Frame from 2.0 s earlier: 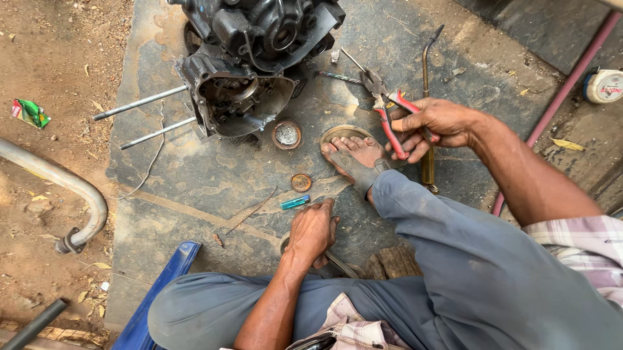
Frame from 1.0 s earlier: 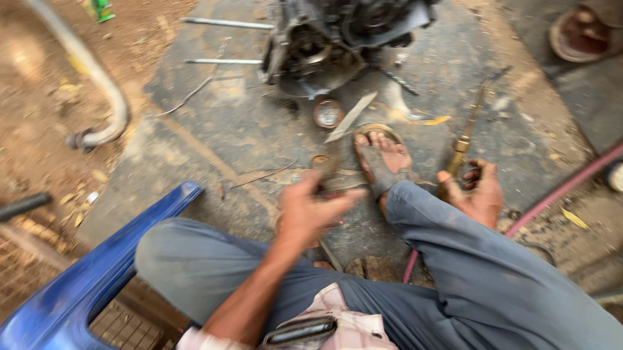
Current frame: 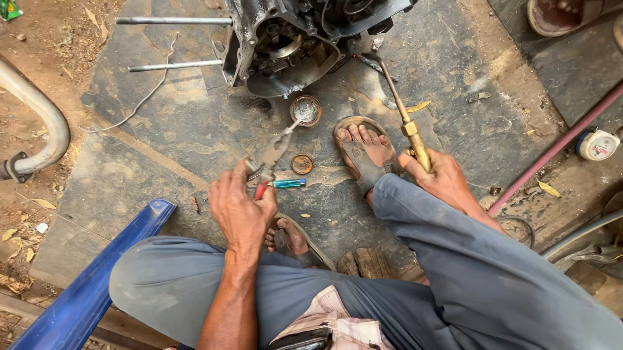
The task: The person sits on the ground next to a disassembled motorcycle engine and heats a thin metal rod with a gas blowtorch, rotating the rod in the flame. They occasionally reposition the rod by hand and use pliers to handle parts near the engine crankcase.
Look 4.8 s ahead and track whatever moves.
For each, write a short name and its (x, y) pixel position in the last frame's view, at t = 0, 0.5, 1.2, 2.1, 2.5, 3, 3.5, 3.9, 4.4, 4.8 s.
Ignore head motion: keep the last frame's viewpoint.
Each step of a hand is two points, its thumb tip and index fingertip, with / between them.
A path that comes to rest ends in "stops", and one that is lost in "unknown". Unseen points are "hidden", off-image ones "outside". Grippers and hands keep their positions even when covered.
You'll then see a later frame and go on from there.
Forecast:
red-handled pliers: (269, 167) (264, 164) (239, 146) (216, 162) (196, 144) (187, 144) stops
brass gas blowtorch: (409, 127) (403, 127) (422, 151) (409, 141) (412, 143) (406, 145) (385, 142) stops
thin copper-colored filler rod: (249, 181) (249, 181) (249, 181) (249, 181) (249, 181) (232, 193) (222, 166) (210, 129) (220, 121) (223, 120)
short silver metal rod: (295, 124) (288, 113) (272, 94) (228, 120) (204, 114) (188, 74) stops
left hand: (264, 186)/(244, 160) (259, 185)/(236, 154) (238, 167)/(212, 143) (220, 178)/(206, 172) (199, 157)/(175, 138) (254, 178)/(254, 177) (248, 160)/(242, 147) (230, 122)/(216, 120) (243, 117)/(233, 113) (247, 115)/(237, 112)
right hand: (401, 161)/(413, 172) (398, 153)/(403, 158) (420, 180)/(422, 185) (405, 168)/(404, 170) (408, 169)/(409, 171) (404, 170)/(407, 174) (385, 164)/(393, 174) stops

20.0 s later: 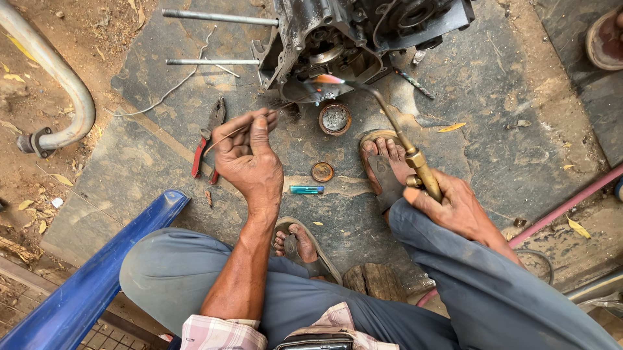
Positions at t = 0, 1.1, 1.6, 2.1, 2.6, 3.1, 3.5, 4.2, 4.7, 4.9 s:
brass gas blowtorch: (415, 158) (403, 162) stops
left hand: (259, 119)/(251, 117) (268, 124)/(257, 121) (269, 123)/(258, 122) (272, 124)/(263, 122) (269, 123)/(259, 122) (268, 123)/(259, 122) (267, 123)/(258, 121) (272, 122)/(263, 120) (273, 122)/(262, 121) (267, 122)/(257, 121)
right hand: (405, 193)/(411, 184) (401, 189)/(404, 183) (400, 188)/(402, 176) (399, 187)/(401, 178) stops

